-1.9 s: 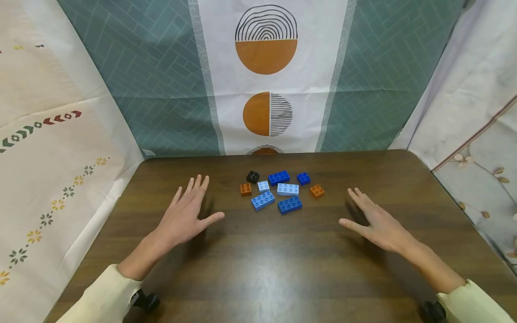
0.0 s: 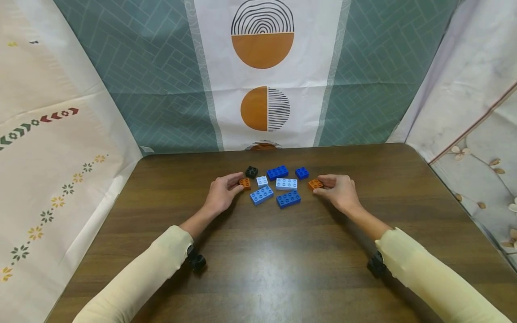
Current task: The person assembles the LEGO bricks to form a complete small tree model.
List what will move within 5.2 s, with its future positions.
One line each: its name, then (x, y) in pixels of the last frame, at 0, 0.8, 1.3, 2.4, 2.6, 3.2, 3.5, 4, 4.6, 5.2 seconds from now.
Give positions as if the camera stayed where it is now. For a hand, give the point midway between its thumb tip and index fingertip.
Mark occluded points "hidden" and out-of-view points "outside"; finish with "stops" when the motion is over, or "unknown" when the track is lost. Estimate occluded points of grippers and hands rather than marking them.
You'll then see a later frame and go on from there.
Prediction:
small orange brick: (245, 184) (243, 178) (255, 194) (277, 222) stops
small orange brick: (315, 184) (308, 190) (288, 213) (279, 230) stops
left hand: (240, 180) (238, 177) (251, 192) (274, 220) stops
right hand: (315, 184) (307, 191) (287, 212) (278, 222) stops

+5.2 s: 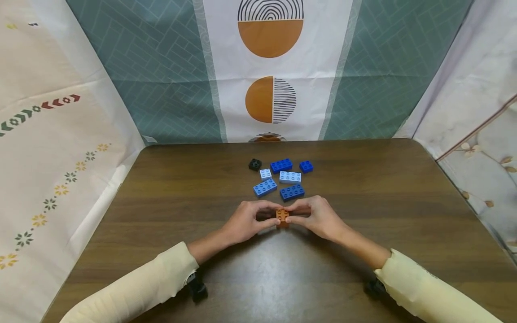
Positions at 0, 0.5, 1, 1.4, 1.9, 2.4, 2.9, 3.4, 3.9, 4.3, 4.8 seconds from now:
small black brick: (254, 164) (254, 164) (254, 164) (255, 165) (252, 167) (250, 176) (265, 191) (280, 208) (281, 213) stops
left hand: (279, 215) (262, 172) (252, 160) (252, 162) (249, 166) (247, 175) (263, 191) (278, 208) (279, 213) stops

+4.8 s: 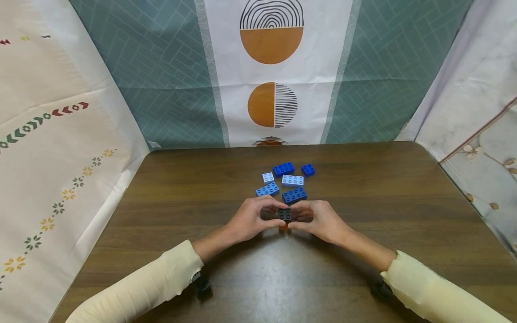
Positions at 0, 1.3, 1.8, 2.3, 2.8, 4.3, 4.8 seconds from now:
left hand: (284, 216) (283, 215) (283, 215) (283, 215) (283, 213) (266, 188) (265, 190)

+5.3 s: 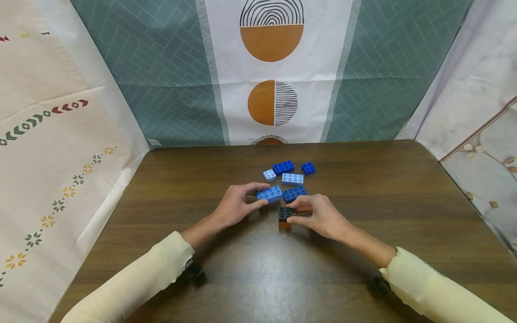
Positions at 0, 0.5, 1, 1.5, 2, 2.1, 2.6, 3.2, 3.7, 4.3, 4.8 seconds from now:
long medium blue brick: (270, 195) (271, 205) (271, 210) stops
left hand: (266, 194) (268, 205) (269, 211) (270, 211) (270, 212) (271, 212) (276, 209) stops
right hand: (285, 216) (285, 216) (285, 216) (280, 212) (278, 211) (278, 211) (279, 211) (279, 211) (290, 190) (296, 184) (293, 189)

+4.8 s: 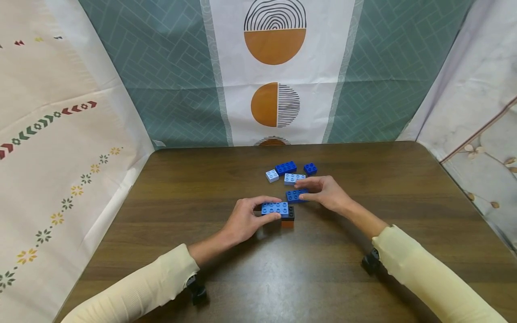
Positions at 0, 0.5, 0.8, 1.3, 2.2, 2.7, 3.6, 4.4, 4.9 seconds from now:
long dark blue brick: (297, 196) (296, 197) (300, 196) (303, 196) (302, 208) stops
left hand: (279, 209) (279, 209) (278, 209) (279, 209) (279, 209) (279, 210) (280, 210) (272, 193) (279, 174)
right hand: (295, 189) (292, 195) (295, 193) (299, 193) (296, 207) (287, 210) stops

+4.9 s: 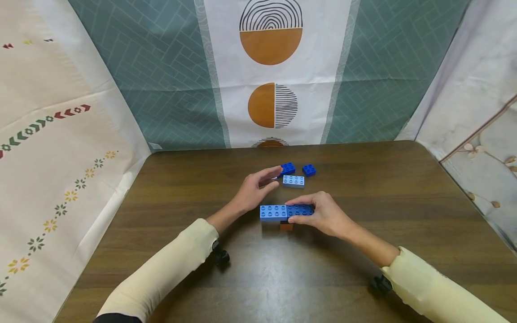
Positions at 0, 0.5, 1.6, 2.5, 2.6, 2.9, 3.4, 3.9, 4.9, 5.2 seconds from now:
long pale blue brick: (293, 181) (293, 181) (295, 182) (276, 188) (275, 189) (276, 201) (279, 208) stops
left hand: (277, 176) (285, 173) (290, 180) (271, 187) (270, 188) (270, 200) (273, 207) stops

